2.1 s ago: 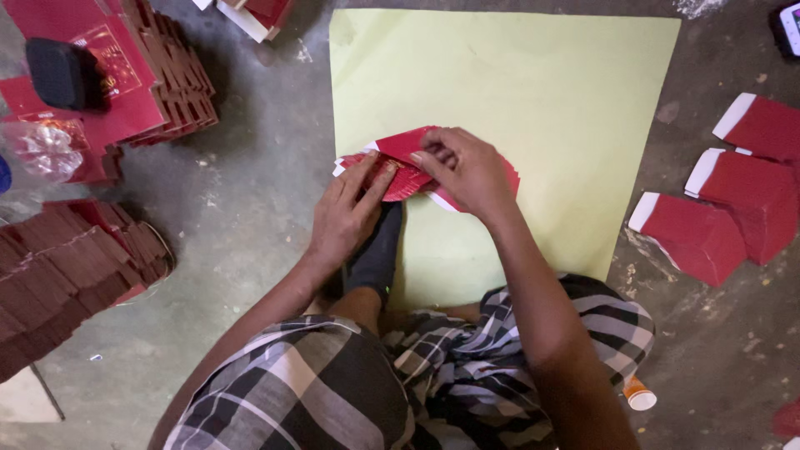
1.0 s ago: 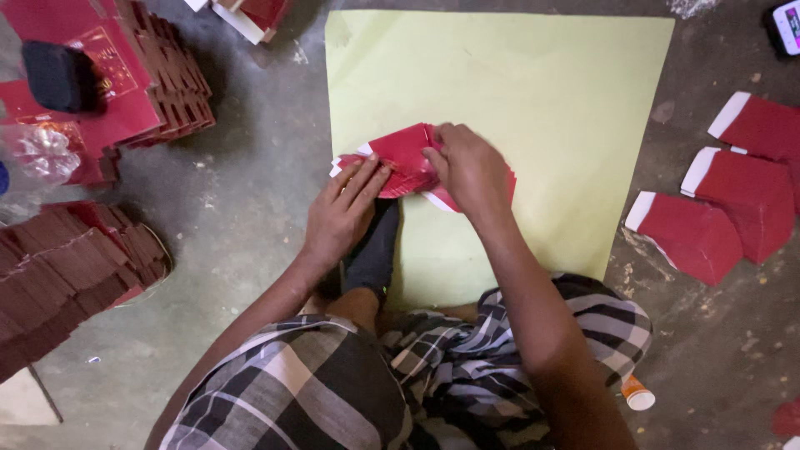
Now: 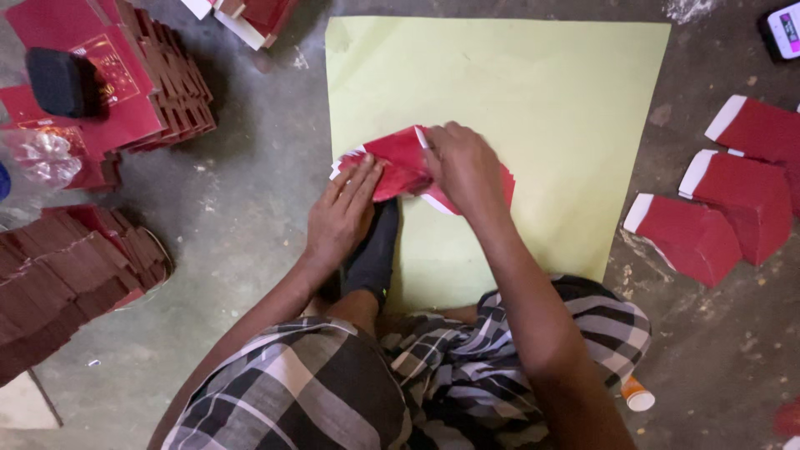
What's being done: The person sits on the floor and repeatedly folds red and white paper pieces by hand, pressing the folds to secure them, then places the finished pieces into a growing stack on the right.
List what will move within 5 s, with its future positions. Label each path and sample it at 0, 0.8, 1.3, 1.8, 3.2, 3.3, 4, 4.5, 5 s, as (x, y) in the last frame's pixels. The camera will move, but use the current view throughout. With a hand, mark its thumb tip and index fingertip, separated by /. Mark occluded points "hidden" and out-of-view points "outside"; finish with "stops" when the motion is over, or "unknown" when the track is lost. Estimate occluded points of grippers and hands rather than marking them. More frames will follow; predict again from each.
left hand: (366, 197)/(377, 165) (372, 196)/(376, 170) (370, 195)/(362, 147) (371, 196)/(379, 179) (358, 196)/(366, 165) (361, 196)/(369, 169) (360, 196)/(360, 167) stops
right hand: (421, 150)/(427, 136) (400, 155)/(408, 146) (402, 156)/(405, 141) (403, 151)/(412, 130) (392, 159)/(400, 143) (393, 153)/(399, 135) (381, 159)/(388, 136) (379, 159)/(386, 139) (377, 162)/(384, 143)

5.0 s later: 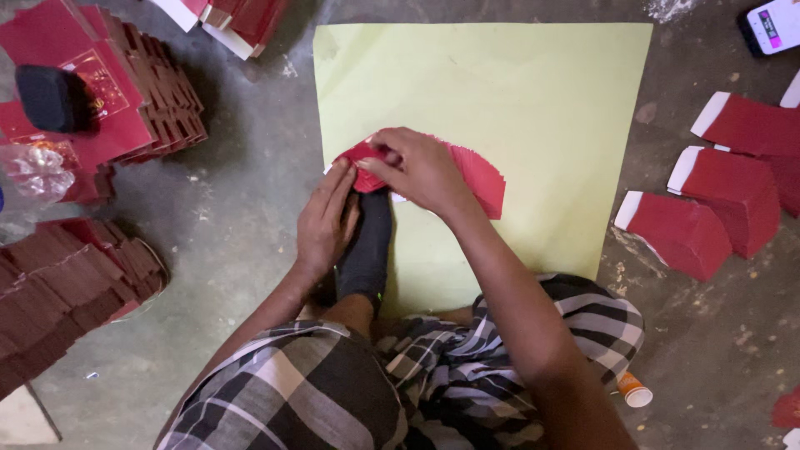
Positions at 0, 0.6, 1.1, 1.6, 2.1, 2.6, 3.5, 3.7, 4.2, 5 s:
stack of red and white paper pieces: (398, 167) (395, 170) (398, 170) (405, 179) (399, 175) (408, 166) (413, 178) (417, 167) (426, 172) (431, 186)
left hand: (353, 199)/(351, 171) (353, 197)/(347, 171) (349, 197)/(345, 171) (347, 188)/(349, 147) (368, 181)/(351, 138) (370, 183)/(355, 141) (387, 182)/(368, 139) (386, 178)/(365, 137) (381, 174)/(356, 131) (413, 215)/(422, 161)
right hand: (369, 167)/(375, 149) (384, 155)/(388, 138) (365, 161)/(376, 138) (384, 149)/(375, 136) (384, 156)/(377, 133) (385, 174)/(390, 149) (417, 130)/(400, 114) (400, 225)/(412, 170) (470, 185)/(463, 176) (429, 247)/(473, 196)

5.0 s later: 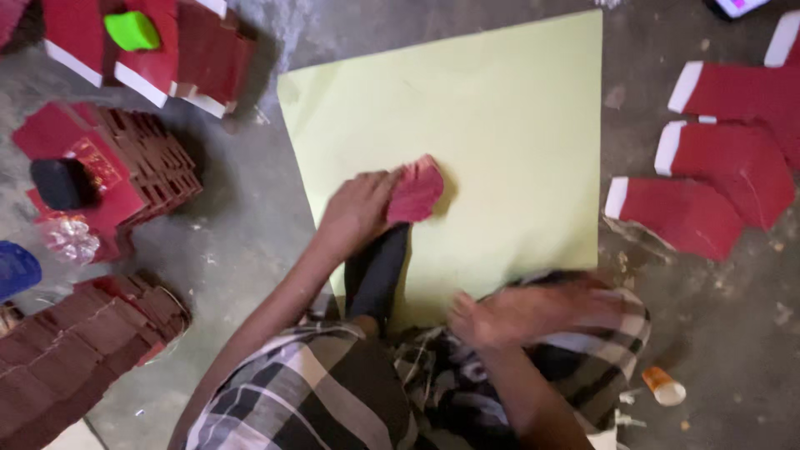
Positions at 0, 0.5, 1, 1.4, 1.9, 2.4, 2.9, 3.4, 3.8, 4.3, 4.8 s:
stack of red and white paper pieces: (412, 191) (397, 194) (415, 213) (430, 268) (437, 262) (424, 229) (416, 214) (408, 196) (408, 215) (412, 212) (445, 199)
left hand: (401, 220)/(399, 170) (388, 203)/(383, 167) (408, 213)/(395, 197) (419, 266)/(436, 248) (427, 271)/(442, 252) (398, 254)/(418, 208) (385, 202)/(395, 184) (384, 192)/(393, 182) (398, 198)/(399, 187) (404, 221)/(405, 184) (450, 195)/(442, 187)
right hand: (408, 245)/(445, 192) (427, 171)/(388, 146) (451, 190)/(463, 163) (445, 253)/(489, 202) (490, 259)/(533, 209) (517, 248)/(565, 223) (454, 223)/(483, 171) (399, 248)/(426, 192) (439, 219)/(446, 170) (461, 219)/(430, 176) (534, 154)/(504, 162)

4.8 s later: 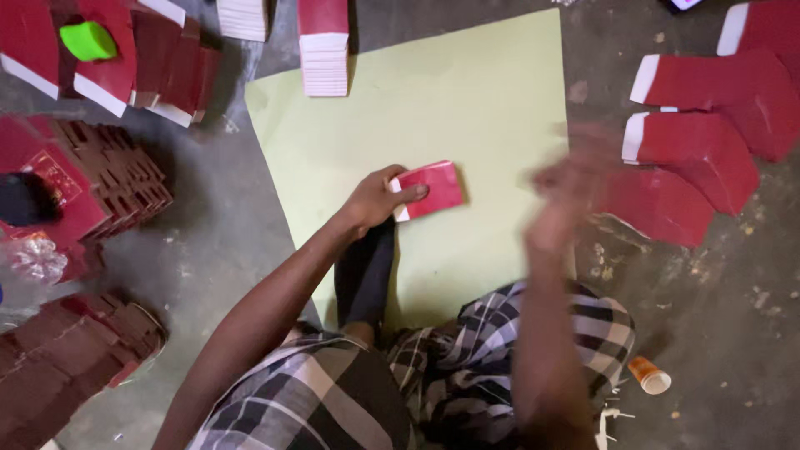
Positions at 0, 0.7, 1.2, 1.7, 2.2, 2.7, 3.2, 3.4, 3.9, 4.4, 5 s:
stack of red and white paper pieces: (429, 190) (416, 186) (383, 162) (396, 193) (387, 192) (414, 190) (629, 269) (699, 300) (654, 329) (683, 278) (701, 369)
left hand: (433, 184)/(425, 179) (416, 193)/(395, 184) (371, 177)/(359, 149) (366, 183)/(372, 182) (363, 180)/(372, 183) (408, 204)/(389, 186) (599, 304)/(583, 263) (661, 293)/(668, 270) (626, 349)/(616, 314) (648, 276)/(635, 250) (659, 351)/(650, 312)
right hand: (513, 141)/(484, 151) (441, 151)/(449, 128) (401, 236)/(395, 206) (438, 213)/(442, 163) (436, 174)/(401, 157) (462, 158)/(419, 172) (704, 233)/(609, 226) (769, 305)/(708, 258) (690, 318)/(652, 284) (673, 366)/(664, 315) (666, 345)/(750, 347)

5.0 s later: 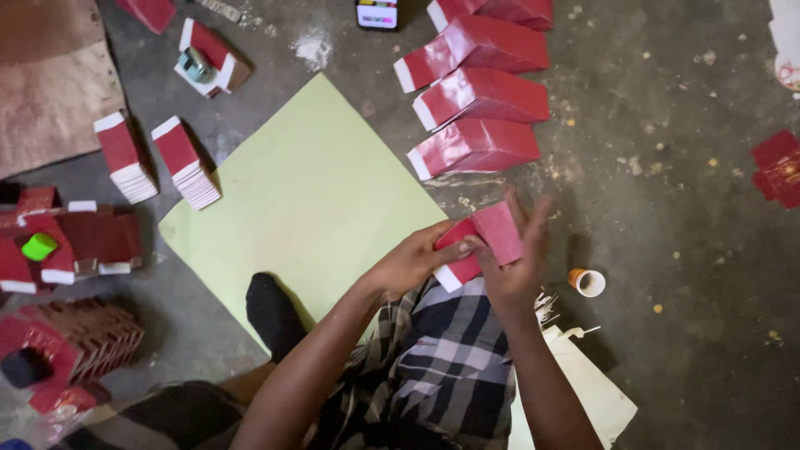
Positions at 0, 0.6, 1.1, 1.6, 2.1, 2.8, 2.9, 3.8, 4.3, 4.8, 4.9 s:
stack of red and white paper pieces: (481, 243) (501, 205) (506, 193) (505, 188) (508, 189) (493, 188) (493, 193) (357, 204) stops
stack of red and white paper pieces: (185, 162) (185, 162) (185, 162) (185, 162) (185, 162) (185, 162) (185, 162) (185, 162) (198, 152) (207, 155) (200, 150)
left hand: (466, 248)/(478, 223) (470, 233)/(485, 225) (481, 203)/(482, 174) (477, 217)/(490, 186) (468, 215)/(485, 191) (458, 219)/(474, 194) (456, 216)/(469, 194) (157, 166)/(174, 151) (213, 163)/(233, 153) (223, 165)/(233, 161) (214, 164)/(227, 160)
right hand: (479, 241)/(547, 201) (504, 229)/(508, 217) (504, 212)/(510, 208) (496, 211)/(501, 209) (503, 217)/(506, 219) (514, 216)/(527, 227) (510, 232)/(522, 252) (284, 249)/(291, 243) (298, 261)/(307, 253) stops

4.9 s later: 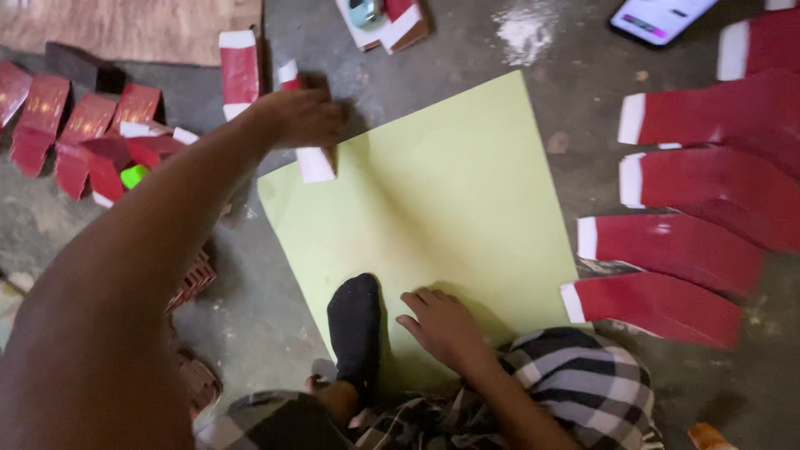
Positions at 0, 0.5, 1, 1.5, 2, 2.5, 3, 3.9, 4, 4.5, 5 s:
stack of red and white paper pieces: (308, 122) (371, 350) (399, 338) (392, 309) (399, 322) (412, 338) (420, 343) (445, 327) (438, 297) (413, 326) (416, 323)
left hand: (313, 137)/(331, 135) (373, 369)/(367, 331) (382, 354)/(394, 336) (373, 331)/(367, 310) (383, 337)/(398, 322) (383, 357)/(404, 343) (387, 368)/(407, 347) (398, 340)/(408, 313) (396, 320)/(400, 291) (388, 336)/(401, 301) (398, 359)/(397, 325)
right hand: (399, 322)/(404, 301) (403, 364)/(404, 329) (415, 353)/(417, 333) (422, 346)/(459, 324) (406, 337)/(414, 330) (404, 358)/(418, 354) (418, 361)/(427, 352) (441, 342)/(447, 333) (454, 339)/(457, 329) (491, 326)/(481, 316) (455, 305)/(459, 298)

